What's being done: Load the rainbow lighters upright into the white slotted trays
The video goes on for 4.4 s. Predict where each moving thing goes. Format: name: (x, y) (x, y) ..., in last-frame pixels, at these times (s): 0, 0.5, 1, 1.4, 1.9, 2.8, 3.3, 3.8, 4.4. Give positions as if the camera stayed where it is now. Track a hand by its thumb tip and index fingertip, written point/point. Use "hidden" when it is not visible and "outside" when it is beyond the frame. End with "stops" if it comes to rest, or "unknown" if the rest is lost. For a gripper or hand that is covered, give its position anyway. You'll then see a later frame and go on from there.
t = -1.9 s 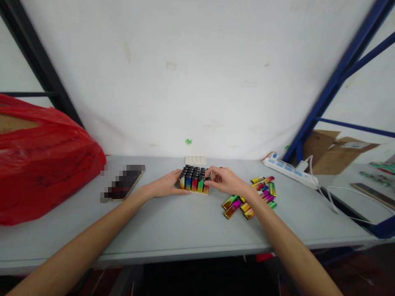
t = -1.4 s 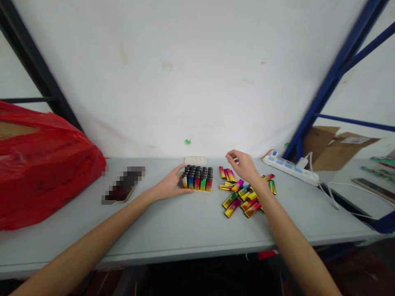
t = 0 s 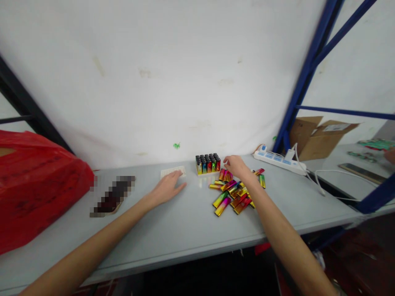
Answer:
white slotted tray: (172, 173) (197, 182) (199, 178) (203, 176) (202, 178) (189, 188) (194, 188) (194, 188) (191, 190)
red and gold lighter: hidden hidden hidden hidden hidden (219, 167) (208, 167) (207, 169) (193, 176)
left hand: (185, 184)/(184, 175) (198, 189)/(207, 184) (202, 184)/(210, 180) (206, 182)/(213, 178) (194, 186)/(194, 176) (185, 199)/(183, 183) (191, 199)/(189, 183) stops
right hand: (226, 164)/(223, 162) (228, 164)/(223, 163) (221, 168)/(220, 165) (218, 165)/(218, 166) (226, 161)/(221, 161) (219, 169)/(219, 169) (203, 166)/(207, 172) (200, 168)/(208, 175) (189, 174)/(196, 181)

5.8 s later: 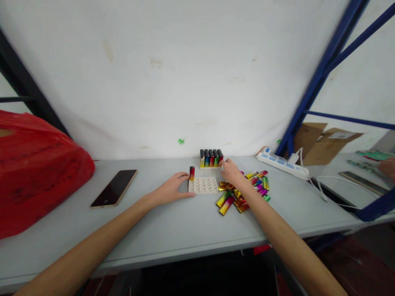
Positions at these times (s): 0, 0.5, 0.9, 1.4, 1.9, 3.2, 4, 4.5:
magenta and gold lighter: hidden (224, 170) (224, 170) (220, 165) (213, 168) (193, 175) stops
right hand: (224, 171)/(221, 165) (224, 171)/(223, 166) (227, 171)/(221, 166) (220, 168)/(216, 168) (206, 168)/(215, 174) (190, 178)/(193, 177) (249, 169)/(253, 171) (245, 171)/(243, 165)

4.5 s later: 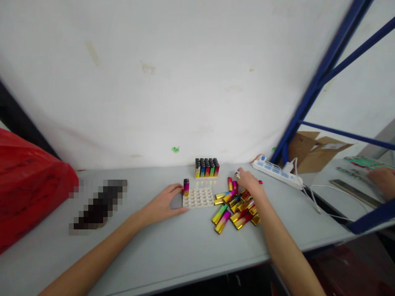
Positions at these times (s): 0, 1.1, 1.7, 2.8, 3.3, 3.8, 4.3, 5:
silver and gold lighter: (238, 174) (212, 178) (192, 194) (186, 192) (186, 192) (186, 192) (186, 192) hidden
red and gold lighter: (230, 184) (230, 184) (230, 184) (231, 183) (228, 165) (215, 177) (204, 181) (188, 195)
right hand: (241, 180)/(238, 174) (212, 166)/(212, 182) (188, 188)/(194, 192) (229, 176)/(232, 175) (222, 163)/(221, 169) (206, 173)/(214, 183) (200, 179)/(204, 186) (186, 196)/(191, 195)

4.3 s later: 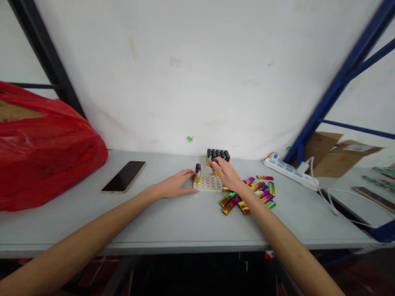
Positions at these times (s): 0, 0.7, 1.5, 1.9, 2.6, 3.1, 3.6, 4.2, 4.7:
red and gold lighter: (215, 165) (198, 179) (196, 179) (196, 179) (196, 179) (196, 179) (196, 179) (196, 179) hidden
magenta and gold lighter: hidden hidden hidden hidden (230, 171) (218, 164) (218, 168) (208, 177) (196, 177)
right hand: (212, 162)/(214, 171) (197, 179)/(200, 180) (223, 165)/(225, 167) (236, 180)/(238, 181) (227, 162)/(225, 165) (212, 165)/(214, 171) (209, 167)/(217, 175) (201, 173)/(209, 181) (192, 182)/(200, 181)

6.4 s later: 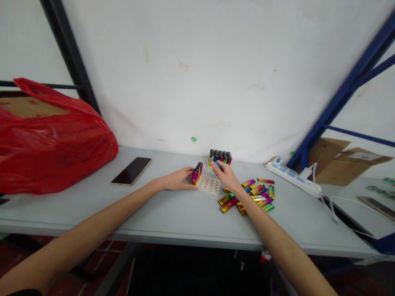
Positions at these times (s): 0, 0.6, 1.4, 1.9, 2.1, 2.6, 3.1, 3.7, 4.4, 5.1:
blue and gold lighter: hidden (214, 166) (205, 170) (208, 168) (208, 168) (208, 168) (208, 168) (208, 168) hidden hidden
red and gold lighter: hidden hidden hidden (228, 189) (226, 181) (224, 174) (221, 165) (218, 168) (208, 172) (207, 170)

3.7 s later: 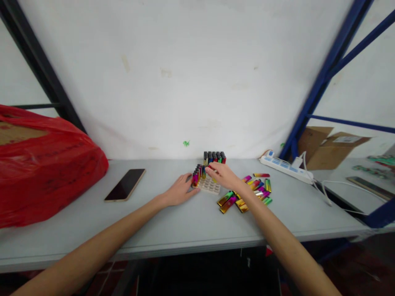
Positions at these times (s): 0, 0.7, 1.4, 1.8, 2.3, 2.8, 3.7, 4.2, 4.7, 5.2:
red and gold lighter: (213, 170) (204, 174) (203, 173) (203, 173) (203, 173) (203, 173) (203, 173) hidden hidden hidden
red and gold lighter: (262, 175) (262, 175) (262, 175) (257, 173) (235, 153) (226, 161) (212, 173) (203, 174) stops
green and gold lighter: hidden hidden hidden hidden hidden (270, 188) (270, 188) (270, 188) (270, 188) (268, 178)
right hand: (205, 167)/(210, 175) (201, 174)/(205, 177) (233, 165)/(232, 166) (259, 176)/(257, 174) (231, 152)/(232, 154) unknown

